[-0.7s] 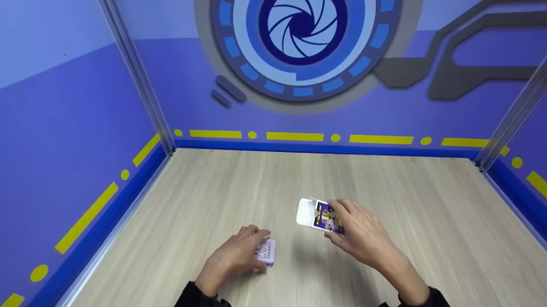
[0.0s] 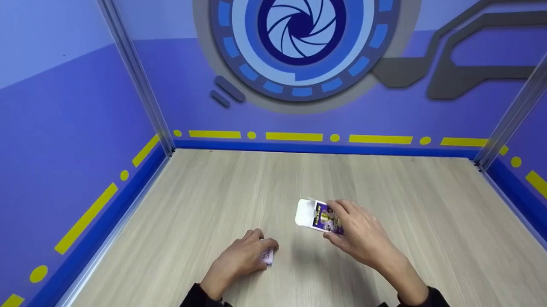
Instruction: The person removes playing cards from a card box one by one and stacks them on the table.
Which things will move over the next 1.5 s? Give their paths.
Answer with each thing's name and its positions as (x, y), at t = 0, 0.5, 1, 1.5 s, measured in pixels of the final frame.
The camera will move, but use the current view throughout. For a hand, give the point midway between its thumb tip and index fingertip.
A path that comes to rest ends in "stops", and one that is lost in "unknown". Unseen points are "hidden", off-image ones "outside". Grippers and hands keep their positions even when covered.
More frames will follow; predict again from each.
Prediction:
purple and white card box: (322, 217) (324, 220) (322, 234) (320, 247)
left hand: (274, 262) (274, 255) (269, 250) (243, 231)
right hand: (328, 222) (329, 225) (329, 238) (329, 255)

